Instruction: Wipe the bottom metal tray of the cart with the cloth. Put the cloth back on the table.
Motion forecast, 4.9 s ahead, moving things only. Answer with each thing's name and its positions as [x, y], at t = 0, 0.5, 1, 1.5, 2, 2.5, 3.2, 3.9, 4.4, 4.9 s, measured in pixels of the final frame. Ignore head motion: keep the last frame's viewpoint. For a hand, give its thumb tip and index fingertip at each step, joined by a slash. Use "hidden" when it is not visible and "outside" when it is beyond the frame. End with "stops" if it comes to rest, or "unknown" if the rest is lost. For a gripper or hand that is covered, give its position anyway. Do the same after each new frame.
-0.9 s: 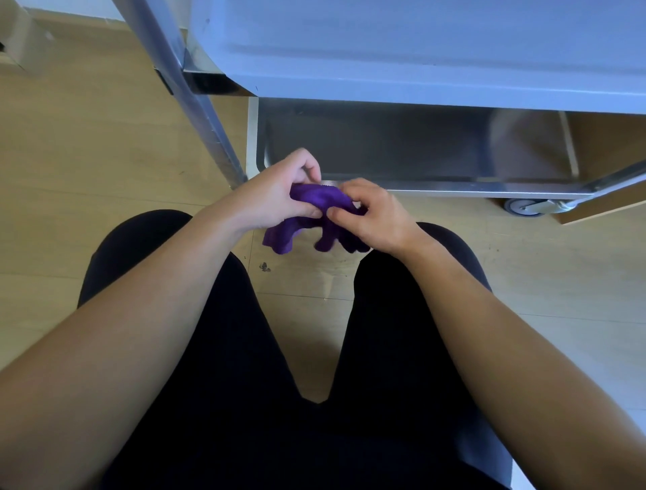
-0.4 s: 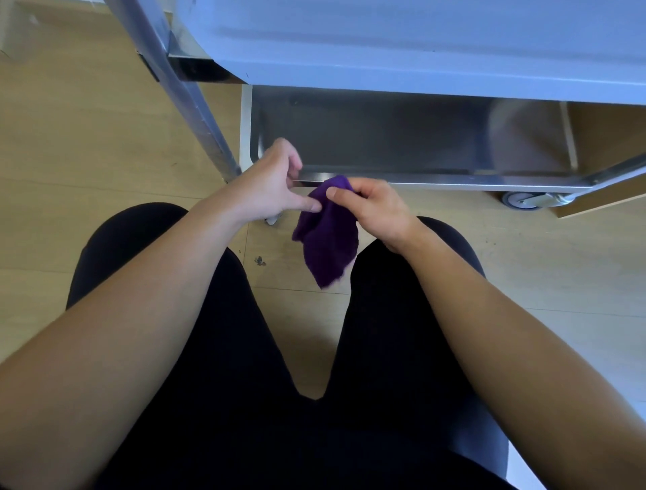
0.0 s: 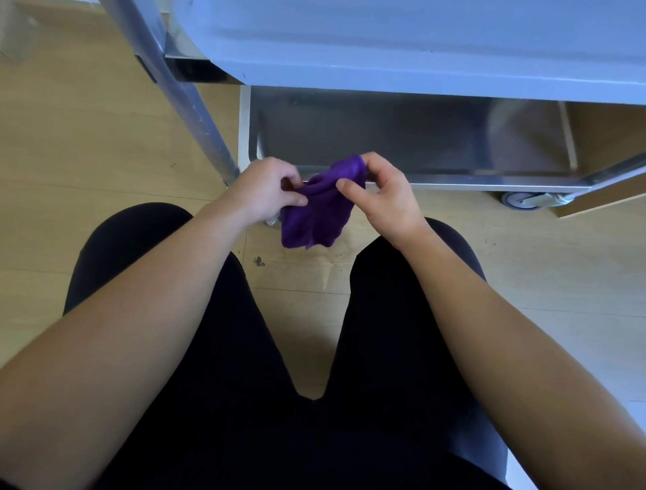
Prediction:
purple cloth: [322, 205] [325, 185] [326, 192] [319, 200] [326, 184] [323, 190] [335, 200] hidden hidden hidden
left hand: [309, 201]/[301, 193] [294, 167]/[293, 170] [311, 183]/[298, 151] [293, 182]/[285, 169] [307, 184]/[307, 146] [290, 180]/[293, 172] [291, 192]/[304, 183] unknown
right hand: [341, 183]/[344, 175] [345, 180]/[354, 166] [350, 180]/[367, 166] [341, 200]/[343, 170] [342, 199]/[353, 161] [340, 196]/[348, 186] [366, 204]/[362, 185] unknown

